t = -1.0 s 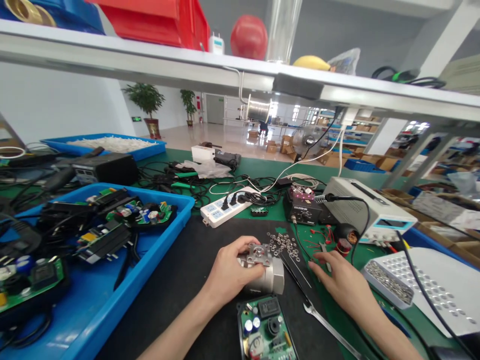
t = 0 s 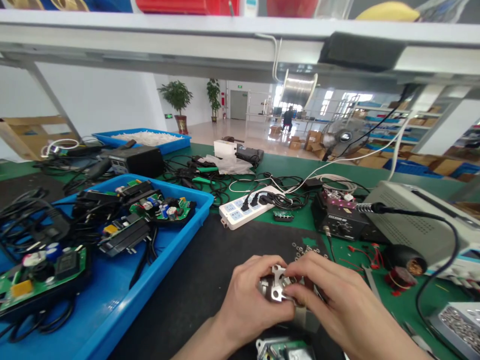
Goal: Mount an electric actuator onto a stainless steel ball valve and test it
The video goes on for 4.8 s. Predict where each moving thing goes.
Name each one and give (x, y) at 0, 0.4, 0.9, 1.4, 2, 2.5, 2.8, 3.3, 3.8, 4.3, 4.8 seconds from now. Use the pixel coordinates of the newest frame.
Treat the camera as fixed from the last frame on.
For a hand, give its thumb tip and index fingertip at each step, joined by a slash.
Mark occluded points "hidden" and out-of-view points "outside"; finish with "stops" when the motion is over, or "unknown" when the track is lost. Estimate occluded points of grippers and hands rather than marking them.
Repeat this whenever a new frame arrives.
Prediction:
black electric actuator with green circuit board: (285, 352) (285, 352) (285, 352) (285, 352) (285, 352) (285, 352) (285, 352) (285, 352) (285, 352) outside (202, 293)
left hand: (281, 302)/(288, 275) (282, 304)/(288, 273) (284, 307)/(288, 274) (286, 308)/(289, 270) (284, 303)/(287, 273) (283, 301)/(288, 270) (283, 302)/(288, 270) (284, 300)/(289, 270) outside/(258, 292) outside/(269, 342) unknown
right hand: (291, 284)/(283, 283) (287, 281)/(279, 286) (286, 285)/(289, 295) (287, 289)/(287, 300) (285, 280)/(280, 289) (281, 269)/(283, 277) (280, 270)/(294, 280) (299, 324)/(289, 255) (302, 322)/(294, 280) (301, 331)/(298, 285) (303, 331)/(299, 293)

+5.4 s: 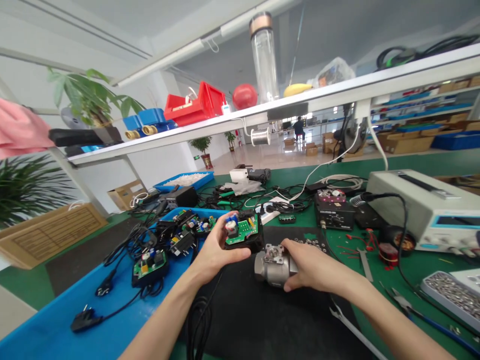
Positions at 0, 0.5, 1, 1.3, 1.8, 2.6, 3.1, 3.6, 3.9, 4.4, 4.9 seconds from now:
stainless steel ball valve: (275, 268) (276, 270) (277, 270) (279, 274) (279, 275) (274, 279) stops
black electric actuator with green circuit board: (243, 231) (265, 236) (266, 240) (267, 245) (267, 246) (270, 246) (269, 246) (269, 247) (268, 246) (271, 254) (273, 257)
black power plug with cord: hidden hidden hidden hidden hidden hidden hidden hidden (217, 227) (241, 215) (246, 216)
left hand: (250, 250)/(238, 213) (271, 260)/(264, 217) (266, 258)/(265, 220) (272, 260)/(266, 221) (270, 266)/(268, 222) unknown
right hand: (289, 291)/(283, 257) (287, 289)/(281, 253) (286, 289)/(280, 253) (285, 290)/(280, 254) (285, 296)/(276, 248) (268, 265)/(274, 225) (269, 267)/(273, 225) (269, 270)/(271, 227) (270, 270)/(271, 227) (271, 277)/(271, 230) (274, 278)/(272, 231)

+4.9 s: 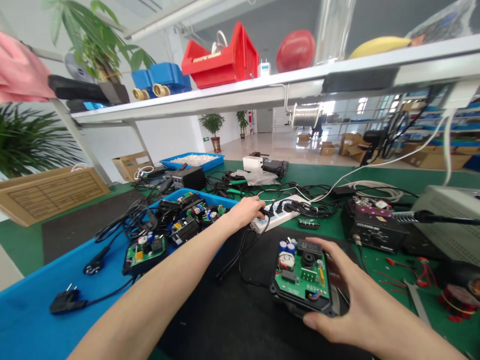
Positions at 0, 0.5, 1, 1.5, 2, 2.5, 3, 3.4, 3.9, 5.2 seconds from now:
stainless steel ball valve: (305, 313) (305, 313) (305, 313) (305, 313) (305, 313) (308, 300) (307, 303) (309, 305) (313, 307) (313, 307)
black electric actuator with green circuit board: (301, 275) (302, 275) (301, 276) (300, 270) (300, 269) (300, 260) (300, 263) (301, 264) (304, 266) (300, 270)
left hand: (264, 217)/(263, 209) (266, 219)/(267, 211) (267, 221)/(267, 213) (271, 217)/(269, 209) (309, 338)/(287, 223) (312, 300)/(297, 233) (310, 304)/(295, 234) (310, 307)/(294, 234) (314, 309)/(303, 237) (300, 315)/(298, 235)
right hand: (309, 311)/(305, 242) (309, 312)/(306, 242) (309, 313)/(306, 242) (306, 309)/(305, 238) (319, 333)/(314, 231) (314, 334)/(303, 275) (318, 335)/(303, 277) (319, 335)/(301, 275) (336, 288)/(325, 257) (309, 253)/(299, 258)

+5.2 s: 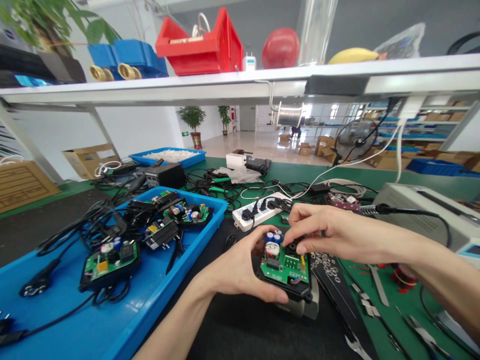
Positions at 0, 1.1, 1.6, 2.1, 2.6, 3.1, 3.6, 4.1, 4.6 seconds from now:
stainless steel ball valve: (299, 305) (299, 305) (299, 305) (299, 305) (299, 305) (299, 305) (289, 281) (291, 291) (290, 300)
black electric actuator with green circuit board: (285, 266) (285, 251) (283, 261) (283, 260) (283, 260) (283, 254) (288, 243) (289, 242) (285, 245)
left hand: (286, 310)/(282, 232) (285, 291)/(288, 226) (274, 301)/(289, 235) (271, 301)/(289, 238) (271, 301)/(290, 236) (277, 294)/(291, 233) (294, 269)/(290, 227) (300, 260)/(302, 232) (296, 243)/(295, 249)
right hand: (294, 249)/(284, 255) (326, 270)/(315, 234) (296, 252)/(284, 245) (296, 247)/(282, 253) (297, 247)/(286, 255) (307, 250)/(296, 231) (288, 300)/(289, 258) (290, 313)/(290, 278) (296, 345)/(291, 269)

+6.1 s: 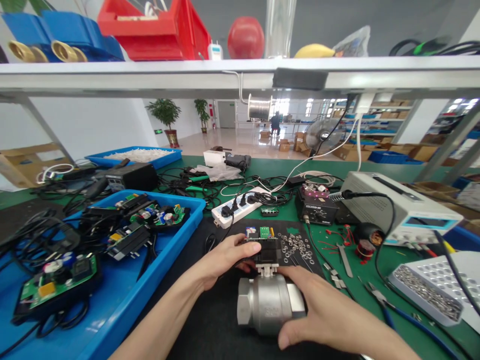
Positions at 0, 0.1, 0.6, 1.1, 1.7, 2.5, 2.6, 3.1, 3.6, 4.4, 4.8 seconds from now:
left hand: (262, 245)/(263, 244) (263, 245)/(263, 244) (261, 244)/(262, 245) (262, 244)/(261, 245) (259, 236)/(264, 249) (258, 232)/(263, 248) stops
right hand: (280, 339)/(271, 269) (291, 281)/(286, 261) (316, 261)/(314, 266) (316, 260)/(315, 263) (292, 257)/(291, 258) (277, 259)/(270, 265) (279, 258)/(269, 263) (277, 255)/(272, 262) (301, 241)/(296, 240) (311, 256)/(310, 257) (309, 255)/(308, 258)

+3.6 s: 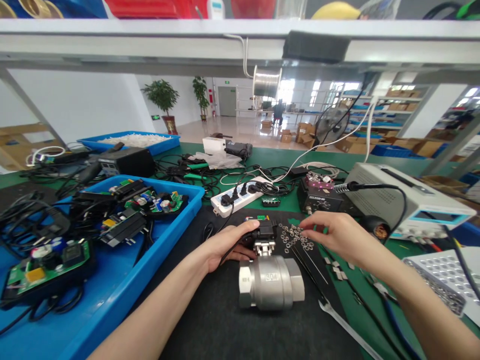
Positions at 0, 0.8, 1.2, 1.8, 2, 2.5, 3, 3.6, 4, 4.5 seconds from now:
black electric actuator with green circuit board: (259, 229) (259, 229) (260, 230) (261, 228) (260, 229) (262, 230) (250, 236) (251, 235) (257, 232) (260, 231)
right hand: (304, 232)/(298, 231) (312, 247)/(310, 248) (310, 246)/(308, 248) (311, 246)/(312, 251) (315, 242)/(315, 248) (273, 251)/(273, 257) (261, 247)/(266, 251) (264, 253)/(263, 256) (276, 241)/(265, 239) (311, 241)/(309, 242)

